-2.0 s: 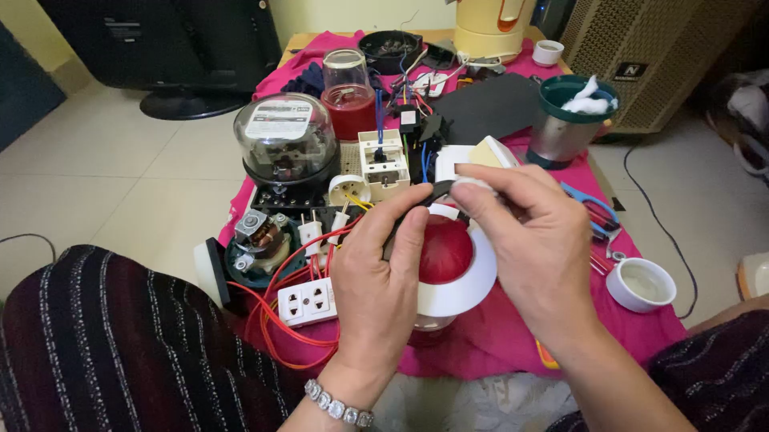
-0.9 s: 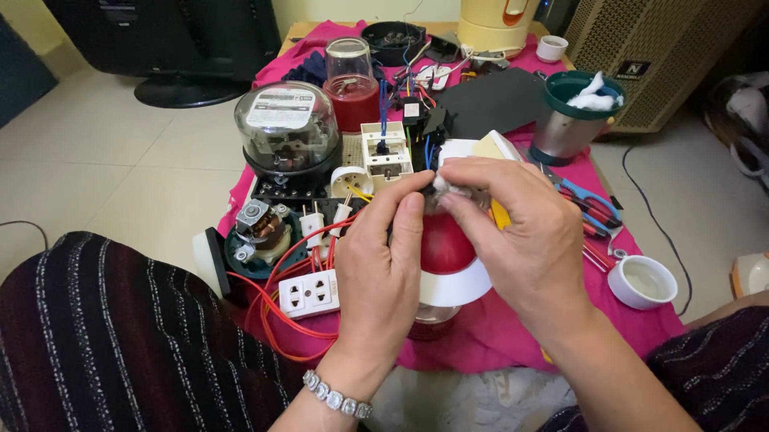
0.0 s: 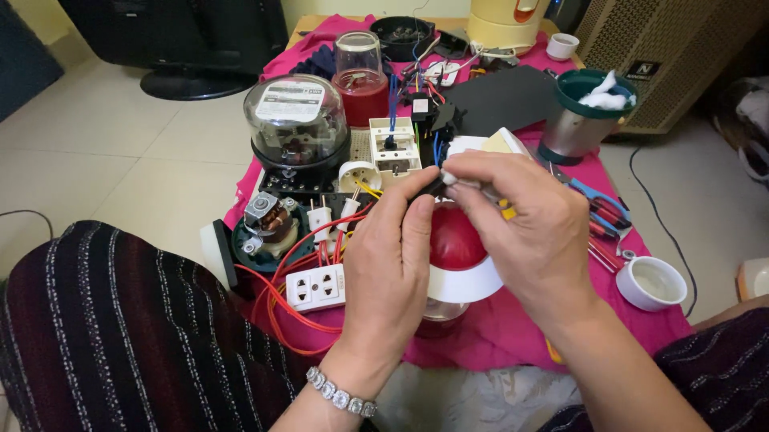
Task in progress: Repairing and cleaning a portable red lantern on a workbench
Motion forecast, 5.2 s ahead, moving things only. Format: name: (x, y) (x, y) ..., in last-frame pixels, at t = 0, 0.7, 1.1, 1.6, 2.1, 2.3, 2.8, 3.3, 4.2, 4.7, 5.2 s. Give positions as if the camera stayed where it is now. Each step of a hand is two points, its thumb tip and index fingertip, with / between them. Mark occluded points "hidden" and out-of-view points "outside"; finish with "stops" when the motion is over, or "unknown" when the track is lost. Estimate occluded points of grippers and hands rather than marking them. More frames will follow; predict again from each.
red and white lantern with black handle: (452, 252) (456, 255) (461, 257) (472, 253) (471, 253) (472, 255) (471, 263) (473, 265) (468, 259) (473, 260) (472, 253)
small white cotton wad: (454, 179) (484, 176) (486, 178) (494, 172) (485, 180) (499, 181) (503, 178) (502, 181) (487, 182) (500, 176) (495, 174)
left hand: (428, 204)/(433, 175) (425, 207)/(429, 182) (450, 185)/(448, 178) (479, 201)/(480, 177) (455, 190)/(468, 170) (464, 192)/(478, 172) (475, 202)/(485, 181) (479, 206)/(490, 188) (462, 193)/(477, 177) (474, 199)/(486, 180) (463, 196)/(478, 179)
right hand: (460, 194)/(456, 165) (480, 185)/(480, 164) (480, 186)/(485, 166) (493, 189)/(488, 190) (491, 197)/(479, 172) (485, 200)/(492, 176) (495, 190)/(495, 178) (491, 189)/(492, 170) (482, 200)/(477, 153) (494, 192)/(482, 157) (484, 188)/(486, 155)

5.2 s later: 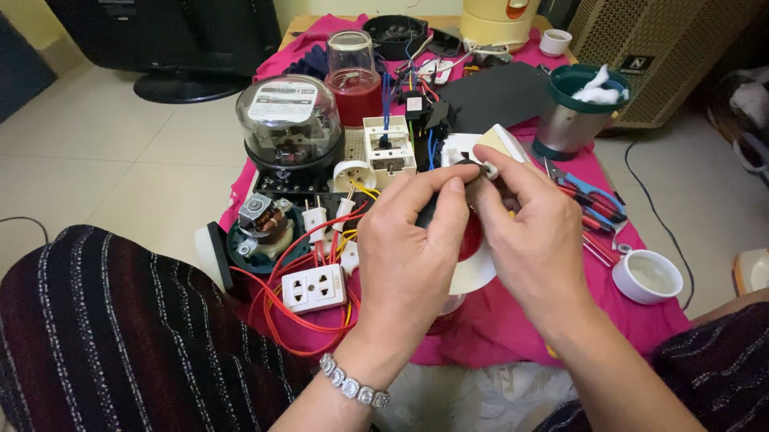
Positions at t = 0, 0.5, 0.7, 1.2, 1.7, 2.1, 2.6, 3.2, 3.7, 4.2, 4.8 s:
red and white lantern with black handle: (467, 250) (473, 265) (473, 266) (468, 251) (471, 257) (469, 254) (477, 268) (464, 253) (468, 253) (453, 250) (456, 250)
small white cotton wad: (489, 172) (482, 153) (476, 156) (488, 170) (502, 184) (490, 179) (475, 172) (475, 210) (484, 199) (492, 190) (473, 162)
left hand: (457, 193)/(472, 176) (483, 207)/(493, 189) (479, 203)/(492, 188) (466, 195)/(481, 180) (469, 201)/(482, 186) (469, 197)/(481, 182) (483, 214)/(493, 198) (458, 193)/(474, 177) (471, 200)/(484, 185) (442, 185)/(462, 171) (433, 186)/(440, 146)
right hand: (478, 186)/(480, 152) (466, 176)/(487, 186) (488, 198)/(483, 178) (494, 191)/(469, 162) (484, 190)/(477, 175) (491, 187)/(463, 174) (483, 196)/(467, 187) (486, 189)/(454, 178) (489, 188)/(468, 191) (490, 192)/(477, 155) (494, 175)/(473, 153)

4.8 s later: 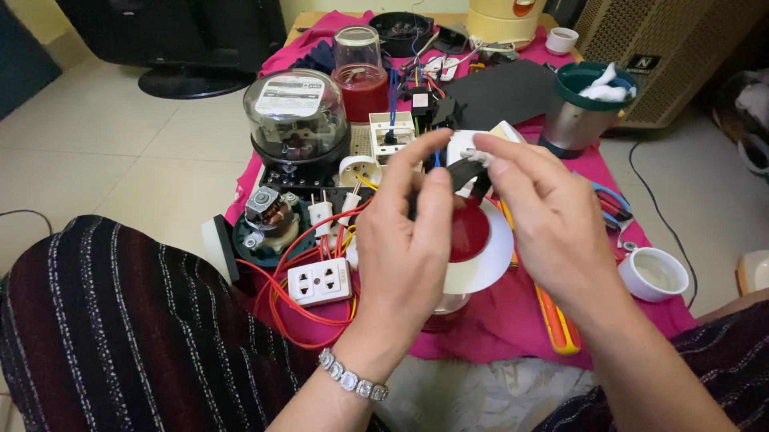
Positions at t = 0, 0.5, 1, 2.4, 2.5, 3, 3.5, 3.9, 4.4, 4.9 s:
red and white lantern with black handle: (461, 246) (467, 252) (472, 250) (479, 251) (478, 251) (462, 253) (451, 243) (446, 238) (476, 243) (471, 244)
small white cotton wad: (478, 157) (443, 173) (506, 197) hidden hidden (500, 217) (485, 204) (486, 184) (484, 153) (457, 168)
left hand: (439, 181)/(446, 141) (445, 194)/(414, 110) (448, 202)/(424, 118) (486, 206)/(477, 185) (486, 209)/(478, 186) (454, 189)/(448, 173) (440, 177)/(438, 163) (424, 170)/(427, 158) (457, 188)/(446, 134) (429, 185)/(416, 122)
right hand: (501, 171)/(478, 149) (461, 181)/(449, 168) (514, 158)/(474, 164) (492, 201)/(466, 174) (492, 200)/(466, 180) (506, 213)/(495, 214) (493, 212)/(493, 218) (506, 202)/(498, 185) (509, 157)/(495, 146) (471, 179)/(469, 169)

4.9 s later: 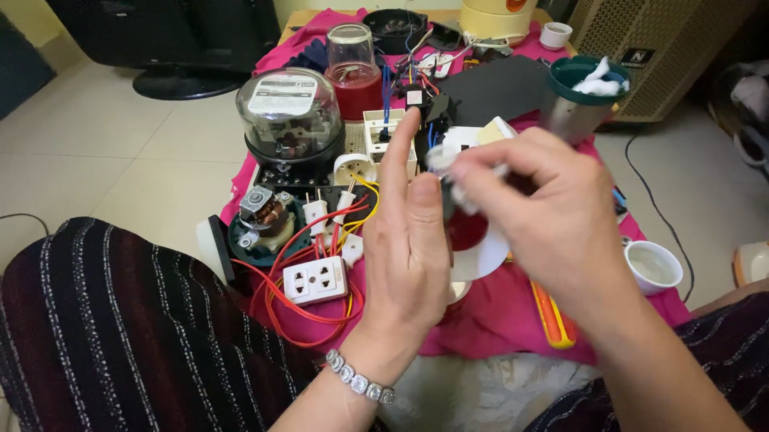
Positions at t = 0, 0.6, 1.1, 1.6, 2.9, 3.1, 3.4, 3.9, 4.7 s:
red and white lantern with black handle: (463, 240) (461, 240) (456, 253) (450, 269) (459, 254) (460, 246) (463, 243) (465, 242) (455, 241)
small white cotton wad: (448, 164) (459, 160) (436, 176) (456, 194) (468, 176) (465, 151) (454, 151) (491, 147) (451, 149)
left hand: (419, 181)/(406, 118) (419, 187)/(407, 117) (410, 186)/(407, 112) (413, 189)/(405, 117) (424, 196)/(420, 125) (427, 199)/(421, 127) (426, 199)/(423, 125) (438, 189)/(454, 136) (424, 186)/(431, 147)
right hand: (462, 175)/(461, 165) (466, 169)/(466, 163) (445, 187)/(444, 179) (429, 201)/(429, 187) (444, 174)/(447, 173) (476, 145)/(482, 147) (463, 159)/(468, 162) (497, 133)/(493, 147) (464, 152)/(455, 137)

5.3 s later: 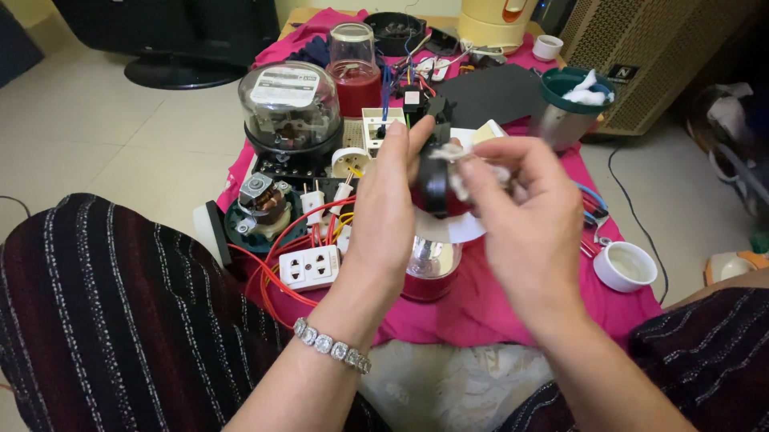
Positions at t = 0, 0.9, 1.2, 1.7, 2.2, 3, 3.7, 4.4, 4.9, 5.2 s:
red and white lantern with black handle: (439, 216) (425, 212) (423, 232) (429, 213) (433, 217) (433, 217) (432, 213) (432, 207) (436, 214) (437, 226)
small white cotton wad: (459, 166) (465, 189) (430, 189) (454, 160) (482, 179) (484, 194) (465, 255) (467, 169) (484, 194) (477, 182)
left hand: (391, 129)/(430, 121) (391, 191)/(394, 138) (399, 194)/(398, 148) (401, 199)/(398, 148) (397, 200)/(402, 148) (403, 206)/(398, 149) (398, 202)/(391, 148) (407, 197)/(394, 140) (391, 185)/(410, 140) (388, 182)/(429, 150)
right hand: (470, 173)/(476, 154) (469, 191)/(472, 182) (410, 191)/(406, 184) (455, 162)/(463, 160) (469, 169)/(468, 167) (486, 187)/(477, 186) (461, 262)/(455, 236) (468, 160)/(462, 159) (499, 189)/(481, 181) (484, 177)/(471, 168)

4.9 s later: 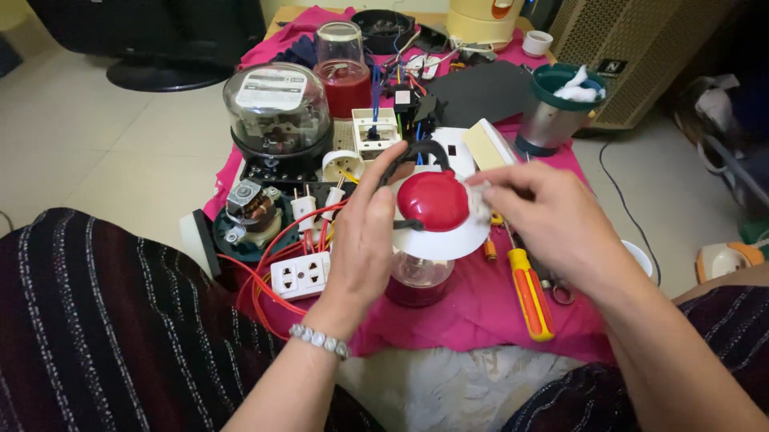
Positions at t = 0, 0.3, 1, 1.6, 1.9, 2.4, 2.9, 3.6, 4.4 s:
small white cotton wad: (478, 202) (471, 189) (470, 188) (479, 238) (471, 191) (470, 249) (471, 188) (473, 198) (470, 183)
left hand: (384, 196)/(402, 148) (380, 192)/(422, 158) (376, 188)/(422, 150) (375, 187)/(421, 150) (376, 187)/(415, 146) (378, 189)/(415, 152) (376, 188)/(413, 153) (375, 188)/(414, 153) (375, 188)/(419, 150)
right hand: (493, 196)/(476, 188) (478, 184)/(465, 174) (463, 184)/(458, 178) (489, 234)/(483, 220) (477, 190)/(467, 183) (476, 250)/(476, 236) (477, 182)/(462, 179) (481, 195)/(476, 189) (474, 184)/(461, 183)

